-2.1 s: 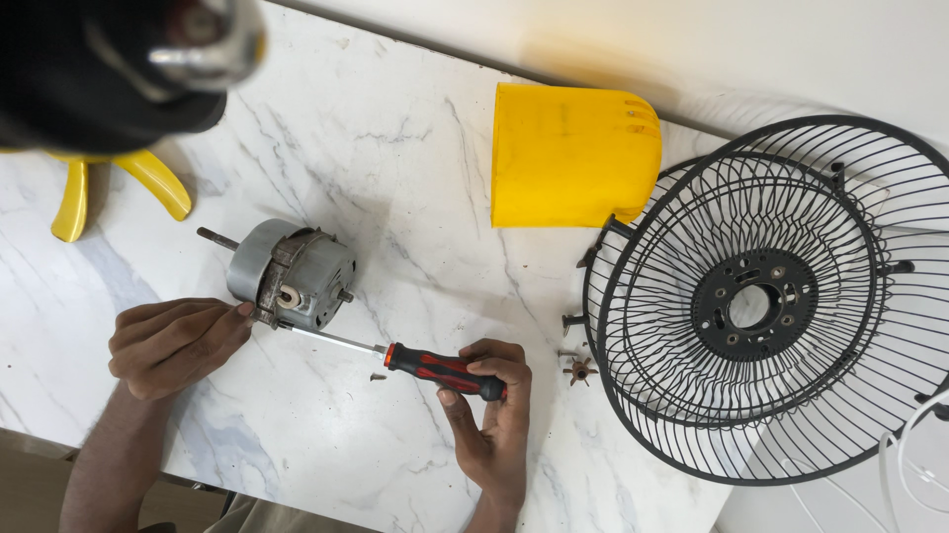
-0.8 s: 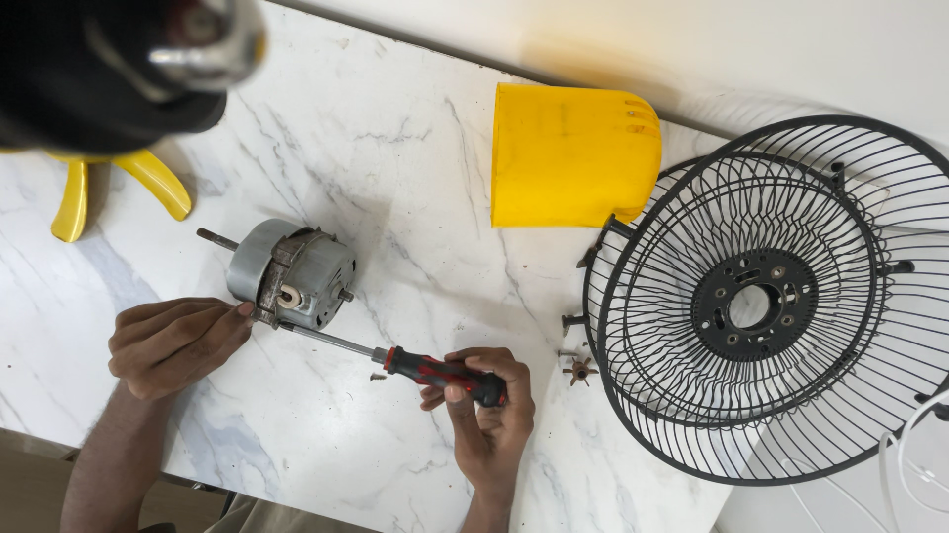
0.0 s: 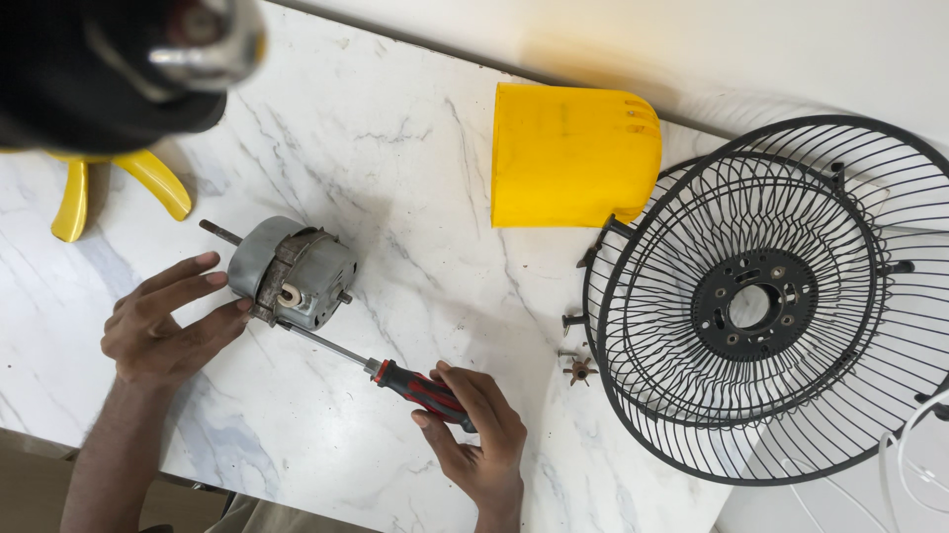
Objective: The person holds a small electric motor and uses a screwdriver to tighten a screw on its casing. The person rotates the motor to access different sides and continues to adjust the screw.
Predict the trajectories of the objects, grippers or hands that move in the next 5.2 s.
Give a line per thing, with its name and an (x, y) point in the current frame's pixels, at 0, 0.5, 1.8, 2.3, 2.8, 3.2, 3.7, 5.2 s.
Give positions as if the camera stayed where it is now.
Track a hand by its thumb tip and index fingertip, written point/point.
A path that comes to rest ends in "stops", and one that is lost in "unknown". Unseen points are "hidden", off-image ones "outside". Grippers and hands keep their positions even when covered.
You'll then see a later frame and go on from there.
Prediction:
gray electric motor: (292, 272) (298, 274) (309, 290) stops
left hand: (251, 303)/(240, 311) (257, 316)/(248, 311) (269, 327)/(262, 333) stops
right hand: (414, 408)/(443, 364) (440, 386)/(436, 372) (443, 373)/(454, 366) (434, 374)/(446, 369) (425, 378)/(440, 378) (444, 385)/(445, 372) (438, 381)/(445, 372) (430, 387)/(441, 380)

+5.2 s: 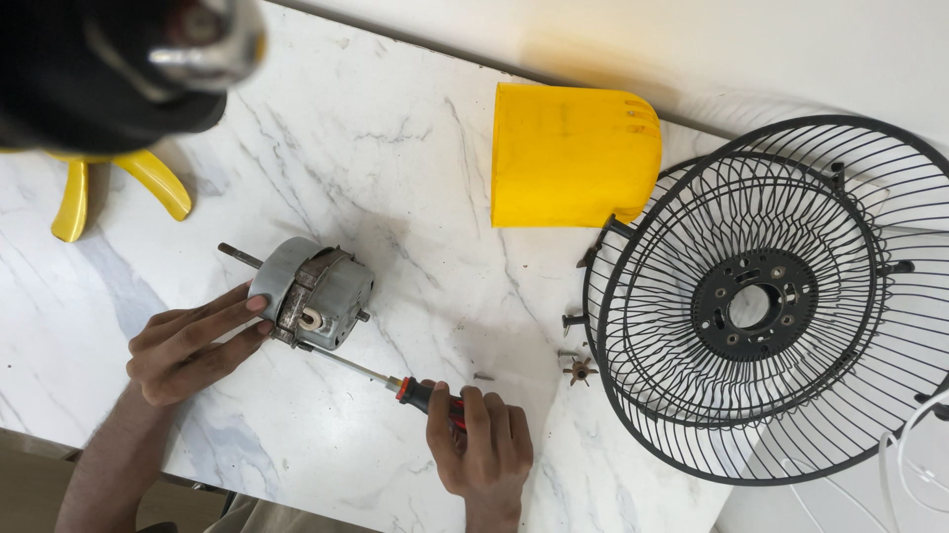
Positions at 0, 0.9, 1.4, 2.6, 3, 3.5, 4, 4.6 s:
right hand: (433, 391)/(444, 384) (437, 425)/(474, 402) (469, 420)/(488, 393) (464, 421)/(485, 408) (459, 425)/(484, 404) (456, 412)/(486, 390) (463, 413)/(485, 392) (456, 400)/(486, 378)

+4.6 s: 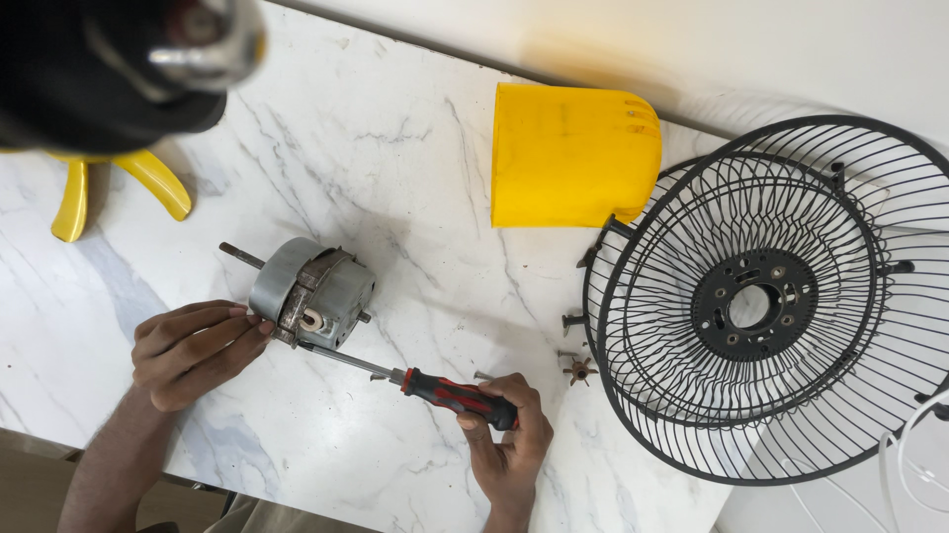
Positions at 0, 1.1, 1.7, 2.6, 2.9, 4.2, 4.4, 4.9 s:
right hand: (456, 400)/(486, 378) (454, 426)/(483, 403) (451, 415)/(488, 392) (448, 417)/(485, 382) (450, 420)/(501, 390) (473, 402)/(486, 376) (472, 403)/(495, 375) (463, 402)/(486, 380)

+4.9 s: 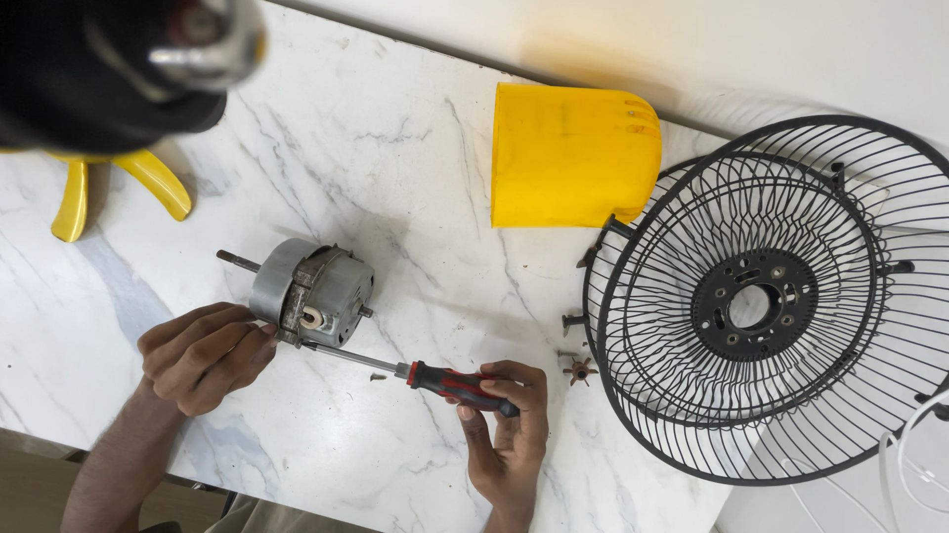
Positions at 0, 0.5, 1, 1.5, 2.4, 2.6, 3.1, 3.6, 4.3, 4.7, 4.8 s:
red and black screwdriver: (426, 376) (428, 378) (428, 377) (426, 384) (426, 377) (426, 380) (426, 380) (426, 383) (422, 393) stops
right hand: (463, 402)/(487, 380) (466, 413)/(490, 386) (468, 408)/(494, 377) (468, 417)/(490, 387) (459, 407)/(484, 380) (461, 398)/(486, 375) (458, 402)/(490, 377) (462, 404)/(491, 380) (450, 418)/(483, 386) stops

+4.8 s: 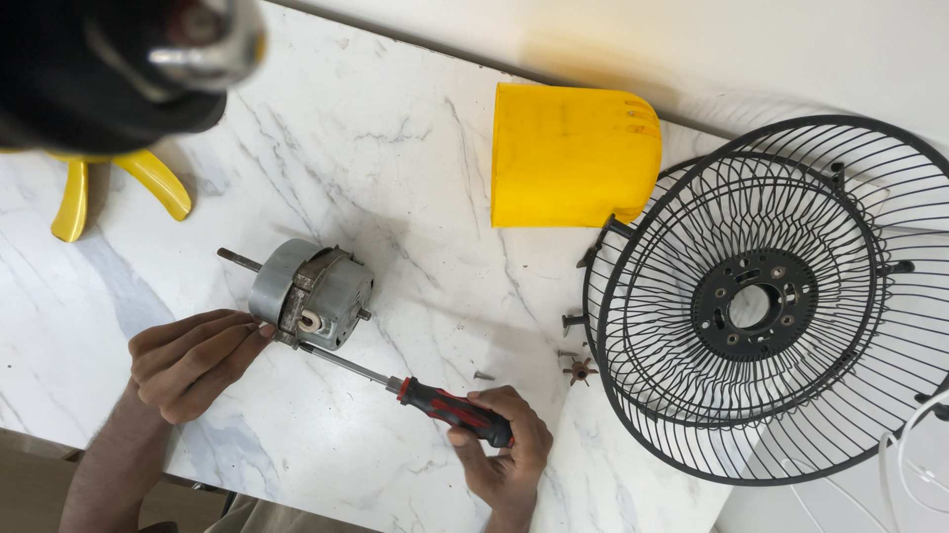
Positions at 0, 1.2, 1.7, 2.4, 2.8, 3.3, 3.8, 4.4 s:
right hand: (448, 425)/(478, 394) (482, 403)/(493, 366) (463, 405)/(485, 381) (464, 415)/(486, 385) (472, 403)/(493, 378) (463, 407)/(480, 395) (454, 422)/(475, 412) (467, 393)/(486, 365)

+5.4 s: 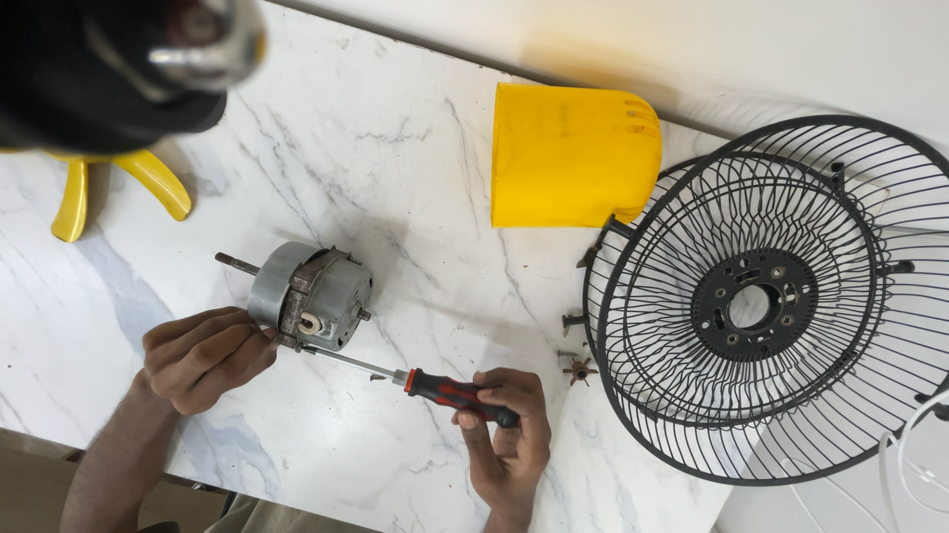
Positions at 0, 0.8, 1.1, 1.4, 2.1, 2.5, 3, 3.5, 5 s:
right hand: (462, 404)/(484, 388) (471, 399)/(492, 375) (470, 407)/(493, 378) (466, 408)/(488, 391) (473, 410)/(485, 381) (468, 394)/(494, 367) (468, 400)/(485, 378) (458, 419)/(471, 428) (456, 416)/(479, 390)

